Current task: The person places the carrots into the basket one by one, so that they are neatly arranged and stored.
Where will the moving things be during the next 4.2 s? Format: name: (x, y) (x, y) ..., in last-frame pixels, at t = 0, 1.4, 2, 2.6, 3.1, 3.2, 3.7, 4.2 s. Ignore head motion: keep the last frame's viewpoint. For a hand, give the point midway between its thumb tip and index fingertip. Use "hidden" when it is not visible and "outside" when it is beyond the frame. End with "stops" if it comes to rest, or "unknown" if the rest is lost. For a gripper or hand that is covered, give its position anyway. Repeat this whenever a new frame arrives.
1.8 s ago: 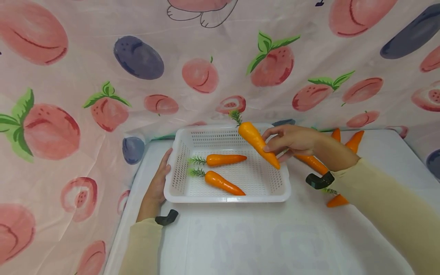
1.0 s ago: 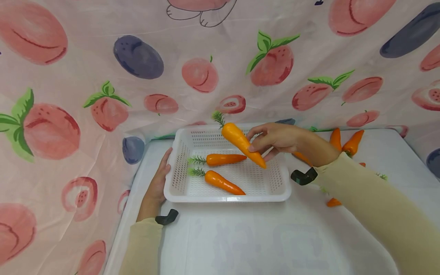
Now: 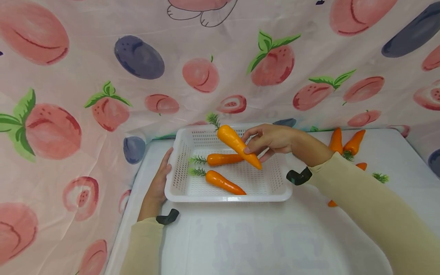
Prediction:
yellow-orange toy carrot: (239, 146) (241, 170) stops
right hand: (243, 147) (261, 139) (292, 128) (310, 135) (309, 143) (308, 144) (304, 149) (305, 152)

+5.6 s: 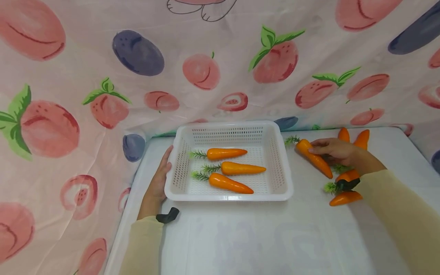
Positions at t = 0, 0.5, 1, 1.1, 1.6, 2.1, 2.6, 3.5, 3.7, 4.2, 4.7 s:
orange toy carrot: (314, 157) (316, 155) (318, 151) (319, 150) (321, 147) (313, 144) (301, 142) (267, 142) (261, 141) (249, 143) (243, 144)
right hand: (309, 147) (312, 144) (315, 140) (316, 139) (317, 135) (311, 131) (297, 128) (259, 130) (254, 130) (243, 132) (236, 133)

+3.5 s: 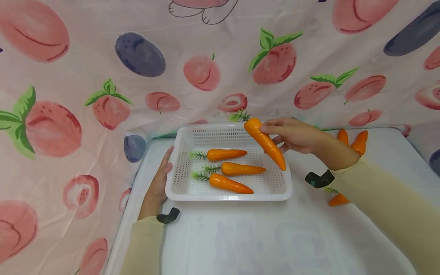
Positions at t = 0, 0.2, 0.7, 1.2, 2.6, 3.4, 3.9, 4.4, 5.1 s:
orange toy carrot: (266, 142) (261, 141) (249, 143) (243, 144) (220, 174) stops
right hand: (259, 130) (254, 130) (242, 133) (236, 134) (235, 134) (252, 128) (281, 119) (312, 114) (349, 116)

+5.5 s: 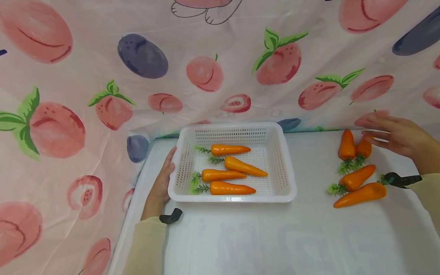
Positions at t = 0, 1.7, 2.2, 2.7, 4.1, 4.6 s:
orange toy carrot: (364, 146) hidden hidden (362, 139) (335, 130) (320, 129)

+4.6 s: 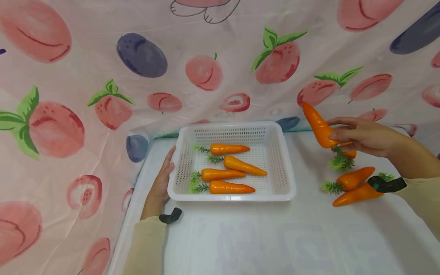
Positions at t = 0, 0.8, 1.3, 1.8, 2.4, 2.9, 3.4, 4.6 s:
orange toy carrot: (319, 126) (302, 124) (289, 127) (276, 129) (262, 135) (254, 140) (251, 141) (247, 144)
right hand: (328, 129) (309, 126) (297, 127) (283, 131) (269, 137) (262, 141) (259, 142) (257, 146)

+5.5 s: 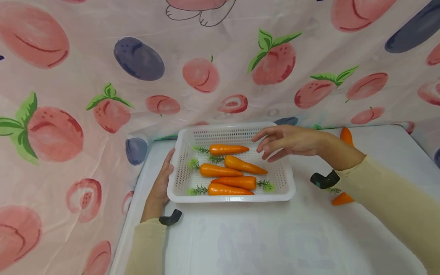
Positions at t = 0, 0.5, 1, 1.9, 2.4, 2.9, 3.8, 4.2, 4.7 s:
orange toy carrot: (346, 137) (346, 137) (346, 137) (346, 137) (346, 137) (346, 137) (342, 144) (341, 143) (338, 141)
right hand: (259, 146) (268, 141) (295, 128) (345, 123) (354, 129) unknown

